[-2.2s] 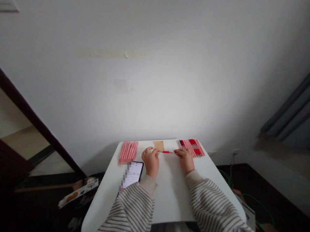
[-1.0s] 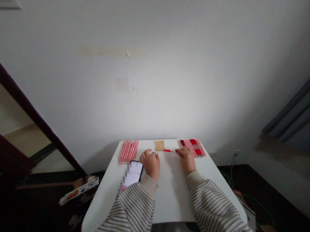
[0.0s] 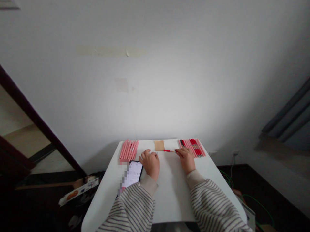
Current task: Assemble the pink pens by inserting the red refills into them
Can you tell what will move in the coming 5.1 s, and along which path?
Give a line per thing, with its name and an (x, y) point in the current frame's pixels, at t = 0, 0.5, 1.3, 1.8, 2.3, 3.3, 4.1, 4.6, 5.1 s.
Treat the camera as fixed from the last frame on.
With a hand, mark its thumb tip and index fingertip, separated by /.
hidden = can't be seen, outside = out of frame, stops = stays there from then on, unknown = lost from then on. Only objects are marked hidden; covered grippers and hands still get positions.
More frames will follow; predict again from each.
clear pen barrel with red end: (173, 151) (173, 151) (173, 153) (173, 152) (176, 150) stops
red pen grip sleeve: (167, 150) (167, 151) (167, 153) (167, 153) (169, 151) (173, 149) stops
left hand: (155, 155)/(156, 155) (155, 155)/(156, 156) (161, 154)/(161, 151) (159, 153)/(161, 152) (156, 153)/(157, 152) (156, 153)/(156, 152) (157, 157)/(157, 157) stops
right hand: (177, 151)/(175, 151) (177, 151)/(175, 151) (177, 152)/(174, 151) (178, 151)/(174, 150) (181, 149)/(177, 149) (184, 149)/(181, 148) stops

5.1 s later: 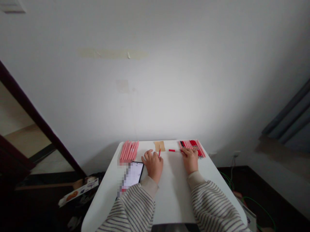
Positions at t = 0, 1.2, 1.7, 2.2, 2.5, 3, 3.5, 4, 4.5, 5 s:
clear pen barrel with red end: (178, 151) (174, 153) (176, 152) (175, 152) (175, 152) (175, 152) (173, 153) stops
red pen grip sleeve: (172, 151) (164, 154) (162, 154) (162, 154) (162, 155) (162, 155) stops
left hand: (159, 157)/(158, 156) (162, 156)/(162, 153) (162, 156)/(161, 154) (163, 158)/(161, 155) (163, 158)/(161, 155) (163, 158)/(161, 155) (166, 158)/(165, 152) (165, 156)/(166, 155) (164, 156)/(165, 156) (162, 155)/(165, 157)
right hand: (183, 150)/(180, 150) (180, 151)/(177, 151) (182, 151)/(178, 151) (182, 151)/(178, 151) (181, 151)/(178, 151) (181, 150)/(178, 151) (178, 152)/(176, 152) stops

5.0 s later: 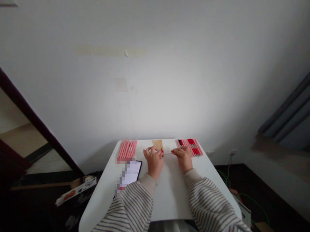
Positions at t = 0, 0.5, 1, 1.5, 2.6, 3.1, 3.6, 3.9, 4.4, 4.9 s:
left hand: (160, 154)/(163, 155) (161, 153)/(162, 154) (163, 154)/(163, 153) (163, 154)/(163, 151) (162, 154)/(163, 152) (162, 153)/(162, 154) (161, 152)/(161, 153) (163, 153)/(162, 153) (166, 155)/(165, 154) (167, 157)/(166, 155)

